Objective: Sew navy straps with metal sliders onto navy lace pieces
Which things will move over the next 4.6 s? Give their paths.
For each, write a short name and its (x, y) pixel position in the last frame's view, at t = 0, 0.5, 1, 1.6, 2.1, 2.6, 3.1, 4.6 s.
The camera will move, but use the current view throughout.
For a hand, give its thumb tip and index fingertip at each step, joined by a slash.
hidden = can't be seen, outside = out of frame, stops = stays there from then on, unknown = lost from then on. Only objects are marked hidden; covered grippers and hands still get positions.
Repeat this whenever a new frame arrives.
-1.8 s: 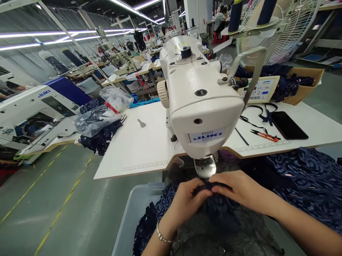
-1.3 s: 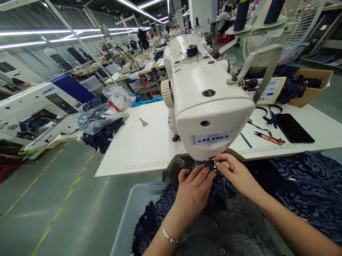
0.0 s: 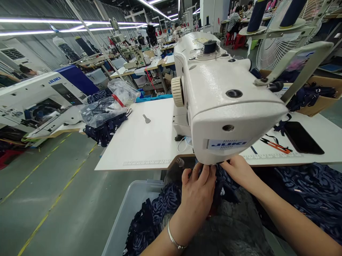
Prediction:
navy lace garment piece: (224, 185) (223, 187) (225, 181) (223, 189) (224, 189) (224, 188) (225, 188) (232, 204)
navy strap with metal slider: (254, 150) (254, 150) (254, 150) (254, 150) (254, 150) (254, 150) (254, 150) (251, 132)
left hand: (210, 176)/(215, 166) (206, 177)/(210, 166) (226, 186)/(215, 167) (208, 184)/(214, 172) (209, 185)/(214, 171) (210, 185)/(215, 171) (210, 185)/(215, 171) (216, 178)/(218, 180)
right hand: (217, 157)/(217, 158) (216, 158)/(216, 162) (218, 156)/(219, 158) (218, 159)/(223, 161) (219, 158)/(219, 158) (218, 158)/(217, 157) (218, 158)/(218, 160) (245, 146)/(244, 150)

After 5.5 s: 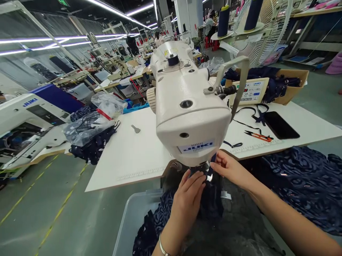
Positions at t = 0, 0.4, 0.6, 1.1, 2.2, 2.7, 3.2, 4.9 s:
navy lace garment piece: (212, 201) (209, 199) (210, 199) (207, 200) (210, 200) (205, 202) (212, 200) (211, 202)
navy strap with metal slider: (227, 144) (223, 148) (222, 160) (223, 150) (220, 153) (216, 153) (206, 165) hidden
left hand: (201, 185)/(207, 178) (204, 187)/(210, 180) (204, 186)/(211, 180) (201, 186)/(208, 180) (203, 185)/(210, 180) (202, 186)/(209, 179) (206, 180)/(206, 169) (211, 186)/(206, 171)
right hand: (208, 162)/(211, 163) (209, 163)/(208, 163) (214, 170)/(215, 167) (207, 166)/(210, 165) (207, 166)/(210, 166) (207, 161)/(207, 163) (200, 153)/(198, 154) unknown

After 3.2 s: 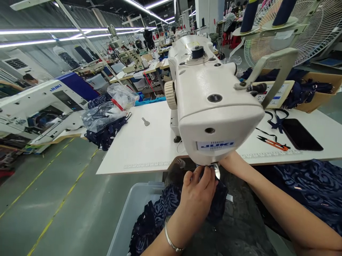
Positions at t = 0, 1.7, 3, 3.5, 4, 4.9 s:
navy lace garment piece: (217, 201) (217, 203) (212, 177) (221, 199) (243, 206) (212, 193)
navy strap with metal slider: (215, 165) hidden (205, 167) (208, 168) hidden hidden
left hand: (213, 180)/(214, 169) (218, 187)/(214, 171) (218, 189)/(214, 175) (216, 191)/(214, 173) (239, 224)/(231, 205) (204, 182)/(207, 173)

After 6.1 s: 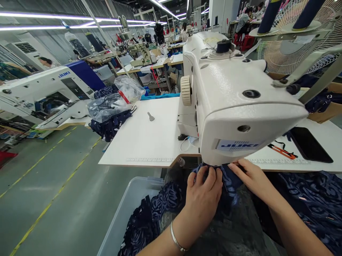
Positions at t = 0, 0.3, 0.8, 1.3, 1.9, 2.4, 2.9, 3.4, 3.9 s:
navy lace garment piece: (229, 188) (229, 186) (232, 185) (202, 179) (192, 175) stops
left hand: (218, 182)/(220, 170) (218, 181)/(218, 169) (251, 216)/(223, 172) (190, 181)/(198, 167) (208, 187)/(218, 177) (207, 182)/(218, 174) (207, 183)/(217, 175) stops
right hand: (230, 165)/(229, 167) (249, 177)/(255, 179) (261, 178)/(268, 186) (227, 171)/(224, 165) (228, 170)/(223, 162) (225, 165)/(222, 170) (224, 164)/(223, 172) stops

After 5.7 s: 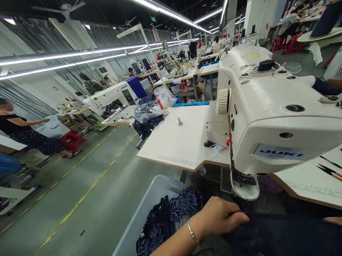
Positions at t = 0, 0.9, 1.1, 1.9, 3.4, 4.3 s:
navy lace garment piece: (278, 233) (274, 216) (273, 213) (253, 219) (251, 219) (255, 220)
navy strap with metal slider: hidden (159, 166) (203, 171) (249, 198) (253, 205) (254, 205)
left hand: (251, 231)/(239, 226) (160, 164)/(161, 168) (200, 172)/(199, 171) (242, 205)/(248, 198) (246, 209)/(247, 212) (255, 213)/(253, 214)

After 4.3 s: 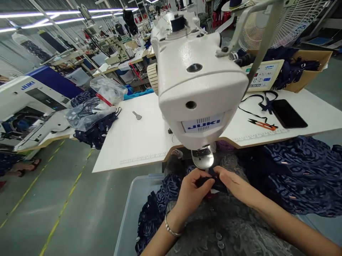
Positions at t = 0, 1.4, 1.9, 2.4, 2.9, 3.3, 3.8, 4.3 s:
navy lace garment piece: (214, 185) (184, 180) (209, 175) (210, 171) (200, 157) (190, 157) (189, 157) (188, 159)
navy strap with metal slider: (212, 174) (229, 173) (214, 158) (209, 153) hidden hidden hidden hidden
left hand: (213, 180)/(212, 181) (214, 185)/(215, 182) (204, 171)/(204, 165) (204, 177)/(210, 164) (210, 170)/(208, 158) (211, 166)/(206, 154) stops
right hand: (217, 173)/(213, 181) (222, 182)/(220, 187) (210, 165)/(209, 168) (206, 153)/(208, 150) (206, 142)/(203, 141) (205, 139)/(200, 136) stops

